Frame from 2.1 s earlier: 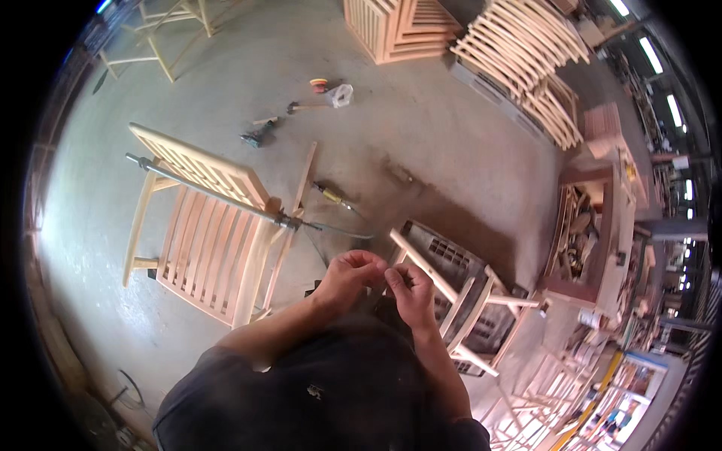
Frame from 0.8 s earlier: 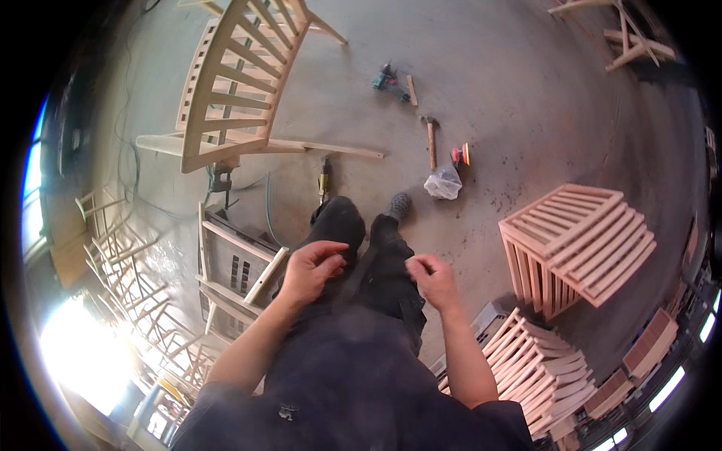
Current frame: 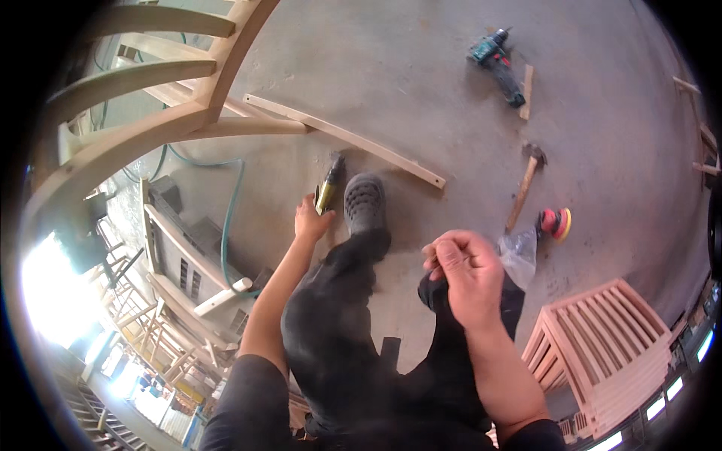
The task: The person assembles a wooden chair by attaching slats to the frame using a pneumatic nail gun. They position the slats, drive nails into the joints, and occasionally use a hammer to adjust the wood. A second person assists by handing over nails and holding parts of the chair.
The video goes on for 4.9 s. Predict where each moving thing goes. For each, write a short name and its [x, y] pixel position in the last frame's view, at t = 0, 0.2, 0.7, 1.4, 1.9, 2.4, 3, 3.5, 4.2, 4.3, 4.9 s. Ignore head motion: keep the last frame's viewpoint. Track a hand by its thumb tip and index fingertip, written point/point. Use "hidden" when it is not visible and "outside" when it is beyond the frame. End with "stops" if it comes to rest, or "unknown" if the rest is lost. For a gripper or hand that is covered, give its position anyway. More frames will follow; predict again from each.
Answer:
yellow and black pneumatic angle driver: [328, 187] [334, 178] [311, 172] [378, 248] [374, 238] [384, 223] [390, 218] [374, 198] [421, 192] [423, 190] [407, 197]
small metal driver bit: hidden hidden hidden [444, 327] [429, 335] [432, 292] [433, 241] [433, 194] [468, 145] [471, 142] [411, 115]
teal air hose: [227, 231] [234, 233] [175, 286] [182, 337] [177, 328] [178, 324] [184, 326] [191, 337] [200, 335] [198, 333] [190, 337]
left hand: [331, 213]/[312, 195] [336, 201]/[324, 187] [301, 231]/[295, 202] [324, 274]/[317, 291] [330, 260]/[323, 281] [336, 250]/[328, 262] [350, 248]/[341, 257] [326, 248]/[316, 252] [408, 261]/[410, 213] [414, 256]/[416, 215] [414, 229]/[393, 213]
right hand: [444, 240]/[436, 241] [432, 180]/[427, 180] [388, 145]/[376, 139] [480, 325]/[456, 304] [435, 334]/[410, 313] [435, 333]/[437, 298] [446, 313]/[437, 294] [459, 331]/[409, 230] [441, 215]/[419, 196] [444, 217]/[421, 194] [508, 201]/[520, 197]

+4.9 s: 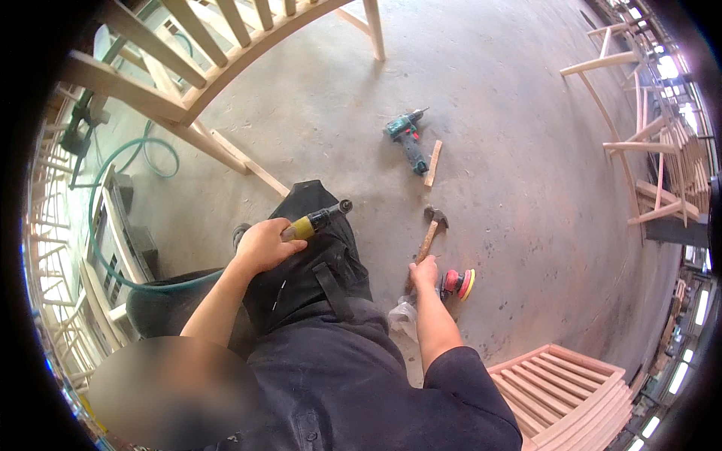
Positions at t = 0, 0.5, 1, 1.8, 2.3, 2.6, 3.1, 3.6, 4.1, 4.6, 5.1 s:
yellow and black pneumatic angle driver: [307, 227] [286, 180] [288, 191] [287, 193] [288, 188] [278, 167] [355, 164] [249, 69] [184, 97] [172, 98] [172, 96]
wooden-handled claw hammer: [426, 245] [414, 216] [330, 167] [322, 169] [366, 175] [406, 224] [401, 212] stops
small metal driver bit: [316, 150] [308, 153] [301, 164] [298, 163] [295, 160] [280, 125] [391, 72] [199, 31] [149, 84] [137, 78] [139, 83]
teal air hose: [99, 254] [133, 243] [226, 234] [225, 237] [215, 236] [149, 231] [148, 268] [227, 253] [135, 128] [159, 148] [191, 170]
left hand: [303, 243]/[290, 232] [286, 197]/[272, 200] [288, 203]/[279, 210] [290, 203]/[281, 211] [289, 199]/[282, 211] [276, 174]/[282, 188] [352, 204]/[346, 180] unknown
right hand: [414, 263]/[427, 261] [409, 240]/[413, 234] [337, 186]/[335, 160] [330, 183]/[323, 159] [350, 189]/[359, 187] [389, 232]/[400, 230] [338, 156]/[333, 133] [223, 82]/[241, 74] [170, 114]/[177, 107] [161, 114]/[159, 112] [162, 116]/[167, 110]

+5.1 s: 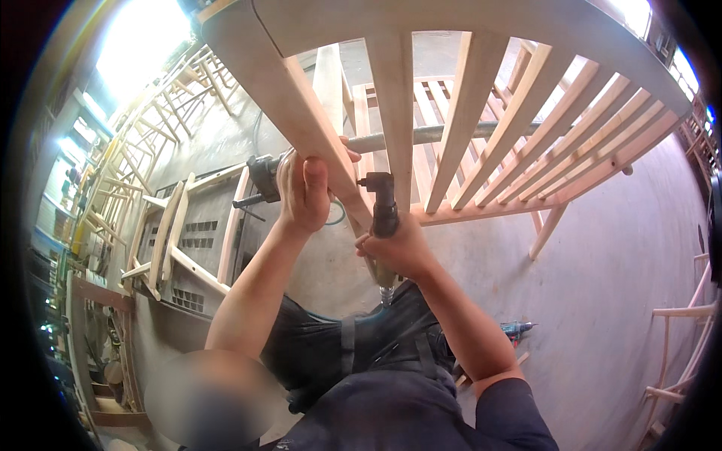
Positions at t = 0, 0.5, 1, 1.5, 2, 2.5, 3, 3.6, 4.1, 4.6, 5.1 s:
yellow and black pneumatic angle driver: [385, 231] [385, 232] [384, 229] [386, 231] [385, 231] [387, 232] [387, 230] [392, 225] [426, 246] [475, 293] [474, 304]
small metal driver bit: [360, 183] [359, 183] [358, 182] [356, 182] [357, 180] [358, 181] [357, 180] [357, 175] [413, 207] [493, 247] hidden
teal air hose: [367, 315] [330, 317] [326, 309] [329, 302] [325, 300] [328, 299] [328, 302] [338, 306] [339, 297] [380, 321] [416, 335]
left hand: [312, 160]/[343, 145] [314, 158]/[343, 144] [311, 163]/[342, 143] [310, 163]/[340, 140] [311, 161]/[341, 138] [311, 161]/[341, 140] [310, 159]/[342, 141] [313, 157]/[343, 143] [323, 163]/[340, 148] [414, 247]/[387, 218] [501, 283]/[509, 278]
right hand: [366, 242]/[372, 239] [366, 243]/[373, 240] [370, 243]/[377, 239] [369, 244]/[376, 243] [368, 245]/[375, 243] [369, 245]/[377, 242] [369, 244]/[377, 240] [373, 240]/[378, 234] [403, 251]/[407, 247] [453, 286]/[462, 282] [442, 305]/[452, 289]

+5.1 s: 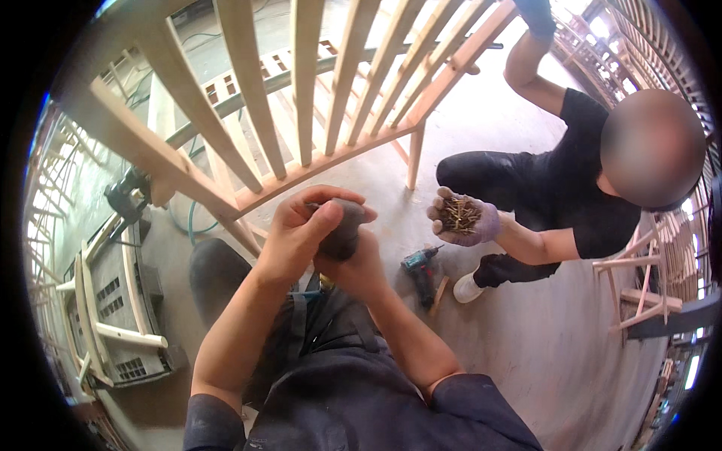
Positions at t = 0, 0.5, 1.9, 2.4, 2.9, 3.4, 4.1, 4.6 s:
yellow and black pneumatic angle driver: [337, 239] [369, 225] [406, 211] [406, 168] [418, 161] [433, 137] [450, 122] [452, 120]
small metal driver bit: hidden hidden [406, 158] [419, 136] [430, 118] [433, 94] [440, 80] [443, 77]
teal air hose: [302, 294] hidden hidden hidden [372, 235] [415, 222] [445, 201] [441, 196]
left hand: [340, 203]/[358, 199] [362, 179]/[376, 170] [270, 174]/[240, 146] [162, 142]/[142, 154] [142, 134]/[127, 142] [448, 123]/[443, 127] [454, 97]/[451, 102] [460, 94]/[457, 98]
right hand: [313, 255]/[317, 236] [348, 234]/[353, 230] [384, 225]/[397, 192] [396, 184]/[413, 167] [409, 179]/[424, 161] [433, 161]/[445, 133] [456, 144]/[465, 143] [455, 139]/[462, 142]

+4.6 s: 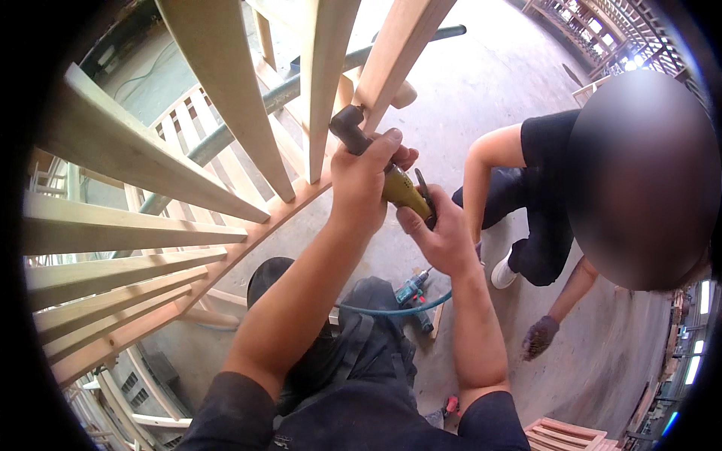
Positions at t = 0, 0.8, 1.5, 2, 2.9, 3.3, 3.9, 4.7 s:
yellow and black pneumatic angle driver: [389, 178] [404, 194] [376, 185] [382, 192] [377, 191] [377, 192] [377, 191] [365, 268]
small metal driver bit: [362, 108] [357, 107] [352, 105] hidden hidden hidden hidden [318, 204]
teal air hose: [389, 312] [443, 291] [379, 317] [406, 317] [400, 335] [397, 335] [397, 333] [362, 358]
left hand: [393, 134]/[391, 140] [362, 130]/[367, 125] [396, 172]/[392, 167] [402, 184]/[395, 171] [394, 183]/[392, 177] [395, 183]/[392, 179] [402, 181]/[398, 176] [373, 280]/[365, 271]
right hand: [399, 211]/[413, 199] [384, 218]/[403, 201] [390, 216]/[412, 202] outside outside outside outside/[345, 1] [387, 12]/outside

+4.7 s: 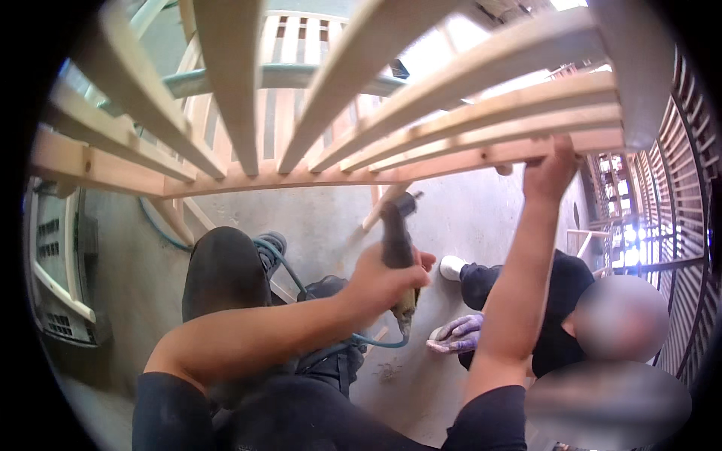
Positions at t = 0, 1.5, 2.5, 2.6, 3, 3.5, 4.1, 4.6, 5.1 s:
yellow and black pneumatic angle driver: [399, 265] [325, 308] [308, 307] stops
long metal pipe clamp: [285, 77] [285, 77] [177, 89] [194, 87] [188, 97] [181, 101] [176, 87] [216, 72] [269, 37]
teal air hose: [355, 341] [255, 297] [93, 265] stops
right hand: [554, 125]/[557, 113] [325, 313]/[342, 311] [126, 156]/[132, 147] [106, 153]/[130, 139] [118, 102]/[117, 90] [107, 112]/[118, 95] [110, 99]/[114, 88] [92, 96]/[99, 86] [64, 98]/[89, 88]

